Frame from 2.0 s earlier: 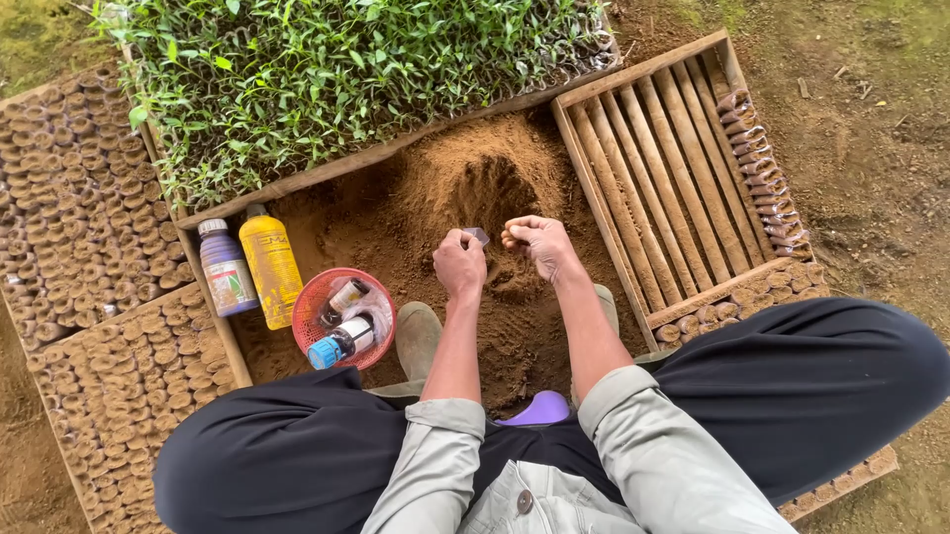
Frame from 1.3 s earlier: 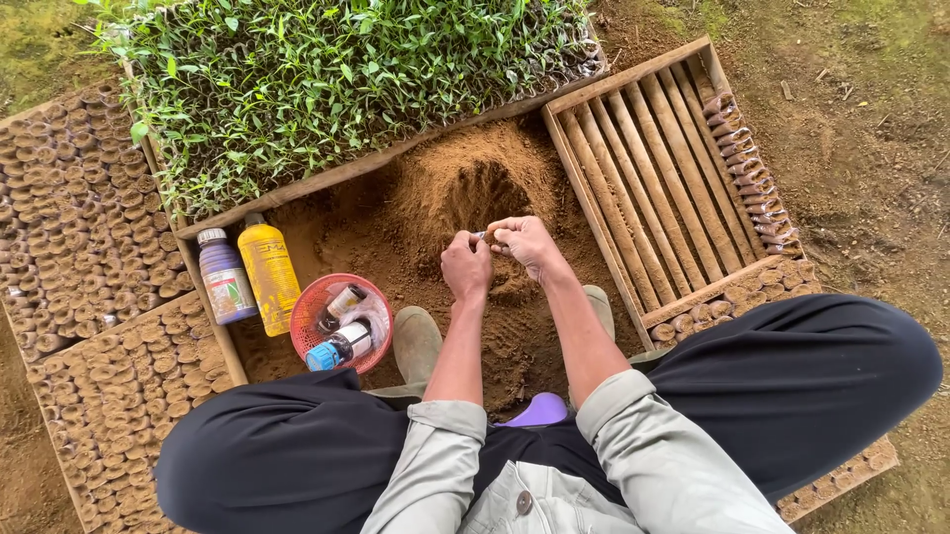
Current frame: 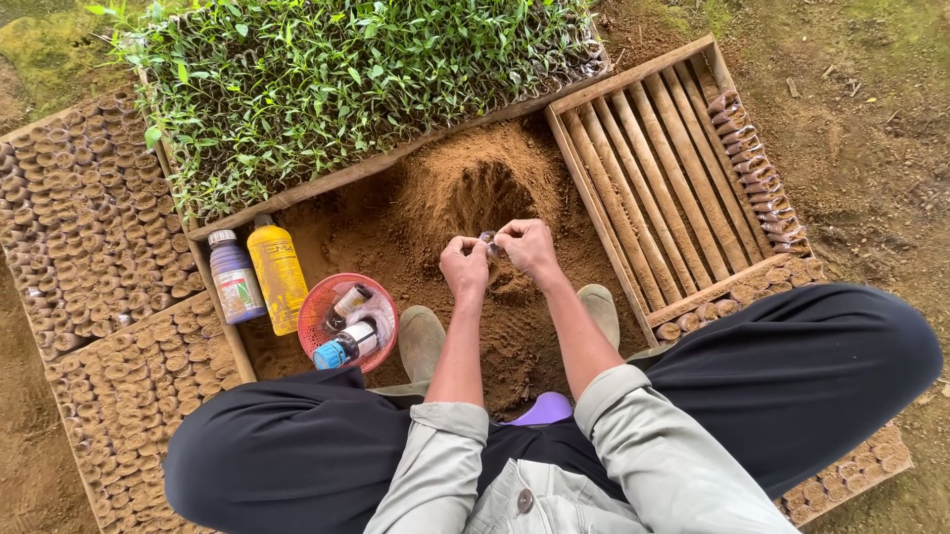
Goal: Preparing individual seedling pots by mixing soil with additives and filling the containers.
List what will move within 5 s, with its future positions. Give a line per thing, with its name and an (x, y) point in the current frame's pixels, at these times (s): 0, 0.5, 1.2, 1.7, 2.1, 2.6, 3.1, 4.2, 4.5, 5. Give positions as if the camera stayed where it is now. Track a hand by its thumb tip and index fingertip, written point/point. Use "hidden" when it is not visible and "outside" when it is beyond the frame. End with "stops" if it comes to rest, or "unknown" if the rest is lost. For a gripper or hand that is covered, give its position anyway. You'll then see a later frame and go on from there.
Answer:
small clear plastic seedling bag: (488, 242) (487, 241) (482, 240) (479, 247) (473, 246) (469, 247) (467, 246) (475, 245) stops
left hand: (485, 248)/(486, 246) (481, 244)/(484, 248) (471, 236)/(470, 228) (471, 233)/(470, 227) (462, 232)/(463, 227) (451, 237)/(459, 231) (448, 236)/(457, 229) (455, 235)/(463, 232) stops
right hand: (497, 243)/(496, 244) (494, 240)/(490, 238) (483, 243)/(476, 231) (486, 253)/(479, 250) (475, 251)/(472, 249) (493, 221)/(496, 209) (490, 252)/(490, 257) (485, 239)/(487, 243) (487, 232)/(491, 239) (485, 232)/(480, 228)

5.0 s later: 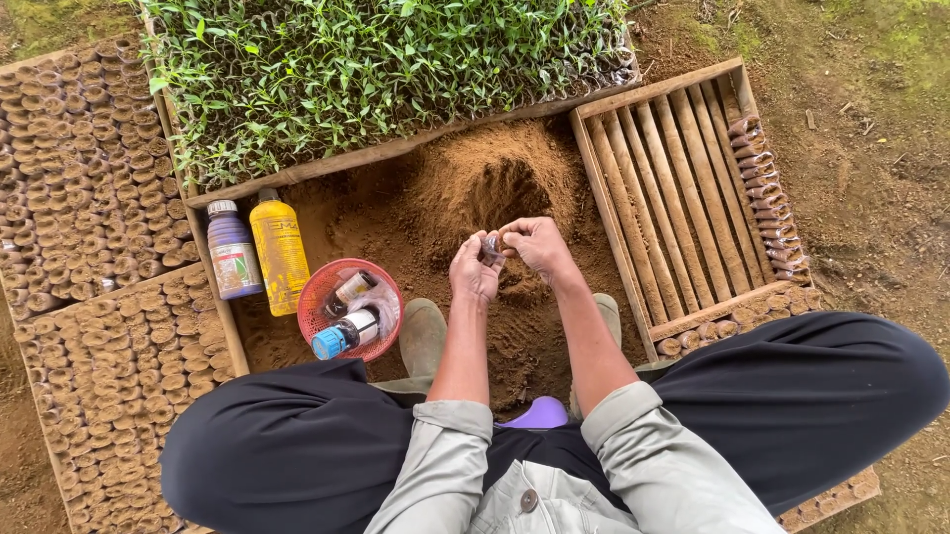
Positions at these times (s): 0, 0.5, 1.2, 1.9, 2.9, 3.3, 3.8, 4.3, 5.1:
right hand: (506, 237)/(500, 232) (513, 245)/(492, 237) (512, 250)/(508, 246) (499, 233)/(498, 229) (513, 258)/(512, 250) (498, 233)/(499, 237) (495, 229)/(491, 225) (501, 239)/(483, 229) (492, 241)/(491, 237)

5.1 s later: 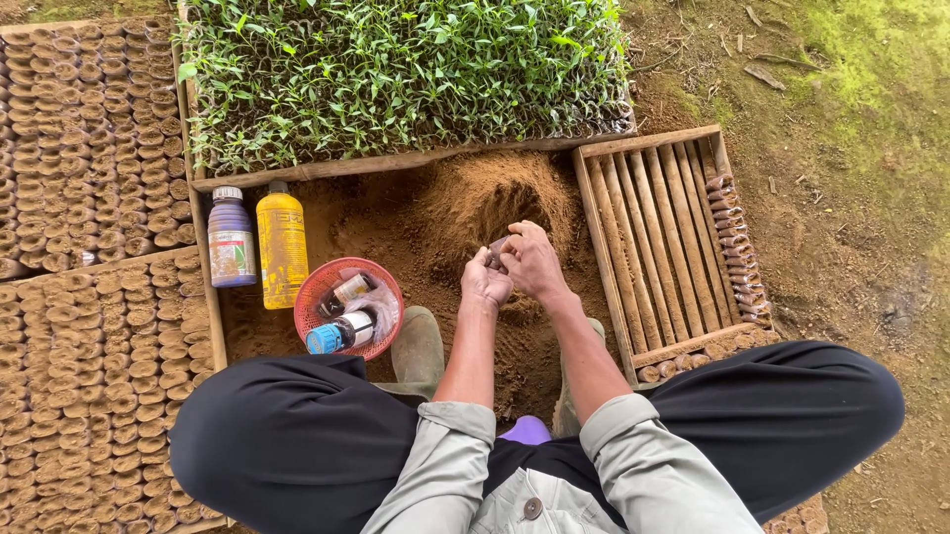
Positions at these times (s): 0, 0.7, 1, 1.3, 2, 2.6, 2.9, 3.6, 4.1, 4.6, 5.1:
right hand: (504, 257)/(503, 254) (506, 289)/(506, 270) (510, 290)/(509, 290) (529, 251)/(527, 245) (507, 238)/(499, 230) (506, 243)/(490, 235) (504, 245)/(496, 234) (495, 253)/(490, 250) (505, 300)/(530, 289) (525, 270)/(524, 264) (503, 243)/(490, 236)

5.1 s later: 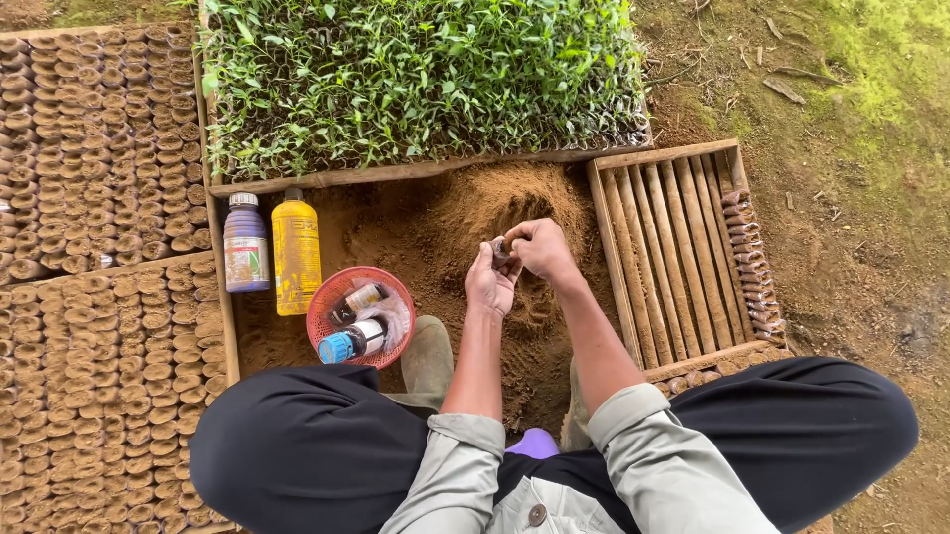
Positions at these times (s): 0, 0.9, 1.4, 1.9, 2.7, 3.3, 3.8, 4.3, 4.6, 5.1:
right hand: (514, 248)/(501, 241) (515, 242)/(514, 236) (506, 244)/(516, 231) (516, 305)/(517, 289) (501, 247)/(496, 241) (503, 245)/(498, 243) (511, 244)/(506, 237) (506, 243)/(514, 230) (504, 247)/(515, 235) (508, 244)/(522, 242)

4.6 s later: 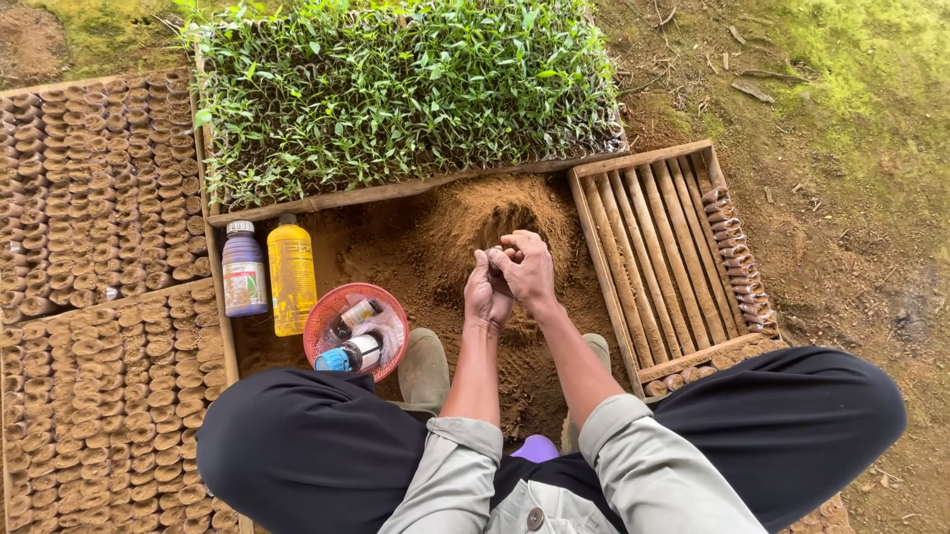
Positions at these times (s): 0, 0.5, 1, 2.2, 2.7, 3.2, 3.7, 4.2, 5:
small clear plastic seedling bag: (497, 264) (505, 261) (519, 258) (600, 261) (672, 256) (737, 213) (821, 157) (800, 162) (637, 194)
left hand: (468, 250)/(490, 247) (470, 248)/(492, 244) (477, 249)/(503, 246) (539, 253)/(561, 262) (591, 260)/(601, 270) (623, 244)/(629, 264) (690, 218)/(679, 228) (743, 189)/(732, 203) (627, 239)/(631, 234)
right hand: (490, 252)/(500, 240) (494, 250)/(509, 247) (519, 248)/(524, 242) (564, 265)/(558, 261) (611, 277)/(605, 269) (652, 256)/(646, 249) (737, 220)/(733, 214) (730, 217)/(726, 218) (618, 258)/(617, 257)

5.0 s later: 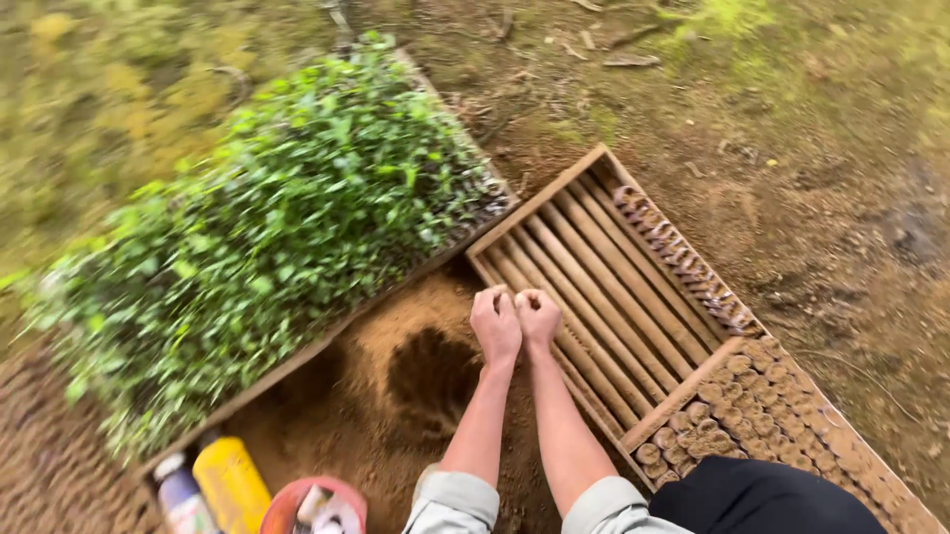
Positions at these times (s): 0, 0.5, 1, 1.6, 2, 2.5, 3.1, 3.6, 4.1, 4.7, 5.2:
small clear plastic seedling bag: hidden hidden hidden hidden hidden hidden hidden (245, 494) (331, 426) (375, 408) (383, 405)
left hand: (505, 298)/(508, 289) (390, 421)/(386, 414) (337, 448)/(335, 435) (289, 522)/(296, 513) outside outside/(286, 530) outside (274, 517)/(275, 513) (322, 429)/(328, 421) (348, 399)/(360, 394) (358, 399)/(370, 392)
right hand: (520, 299)/(519, 297) (417, 380)/(409, 376) (352, 419)/(357, 419) (278, 487)/(281, 480) (273, 498)/(273, 484) (244, 514)/(252, 508) (237, 514)/(245, 522) (248, 495)/(247, 493) (329, 439)/(334, 441) (409, 398)/(416, 397) (407, 422)/(430, 397)

